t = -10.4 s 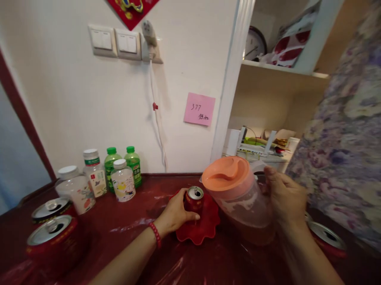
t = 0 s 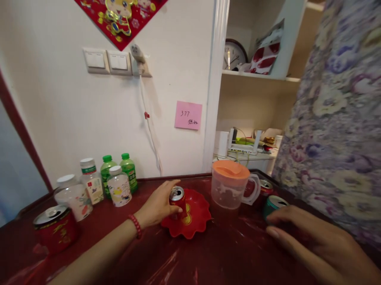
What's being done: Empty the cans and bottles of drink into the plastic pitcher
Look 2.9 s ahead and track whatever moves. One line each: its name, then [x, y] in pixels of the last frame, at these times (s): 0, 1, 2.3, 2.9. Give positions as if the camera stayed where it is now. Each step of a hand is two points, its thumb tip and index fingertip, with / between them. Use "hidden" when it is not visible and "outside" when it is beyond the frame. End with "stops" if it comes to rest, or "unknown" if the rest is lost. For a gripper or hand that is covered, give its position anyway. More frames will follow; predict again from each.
clear plastic pitcher with orange lid: [230, 186] hidden [225, 192] [224, 195]
left hand: [179, 209]/[180, 182] [183, 203]/[179, 183] [183, 210]/[182, 188] [185, 220]/[183, 192]

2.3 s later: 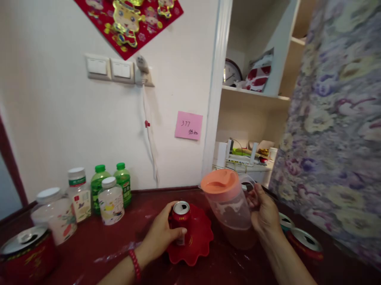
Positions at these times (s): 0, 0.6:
left hand: [184, 230]/[183, 204] [186, 243]/[184, 208]

